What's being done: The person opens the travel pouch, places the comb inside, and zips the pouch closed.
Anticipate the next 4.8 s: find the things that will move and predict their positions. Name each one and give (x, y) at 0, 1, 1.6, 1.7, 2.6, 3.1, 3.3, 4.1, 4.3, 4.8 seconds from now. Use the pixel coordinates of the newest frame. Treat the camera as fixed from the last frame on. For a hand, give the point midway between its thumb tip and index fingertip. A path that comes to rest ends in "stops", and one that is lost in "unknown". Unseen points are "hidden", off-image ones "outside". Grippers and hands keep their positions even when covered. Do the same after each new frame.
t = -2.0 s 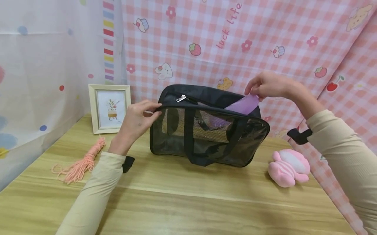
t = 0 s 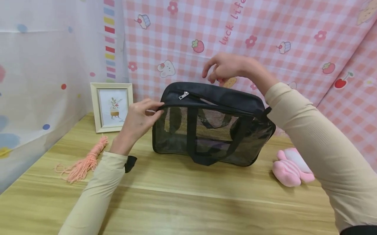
right hand: (204, 81) (180, 98) (180, 100) (181, 100) (189, 91) (193, 90) (196, 91) (199, 92) (204, 92) (206, 94)

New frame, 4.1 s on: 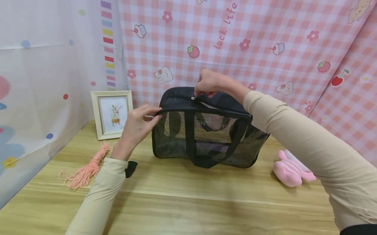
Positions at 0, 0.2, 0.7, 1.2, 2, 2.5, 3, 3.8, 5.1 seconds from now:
right hand: (195, 96) (200, 96) (203, 97) (203, 97) (205, 95) (206, 96) (207, 95) (213, 96) (216, 98)

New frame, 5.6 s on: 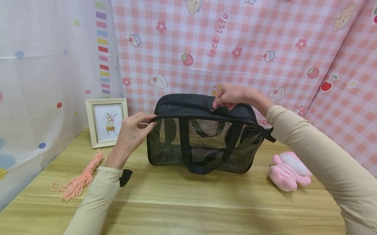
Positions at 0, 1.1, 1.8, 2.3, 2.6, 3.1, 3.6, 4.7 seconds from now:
right hand: (213, 106) (216, 106) (224, 108) (229, 110) (234, 111) (237, 111) (240, 111) (249, 113)

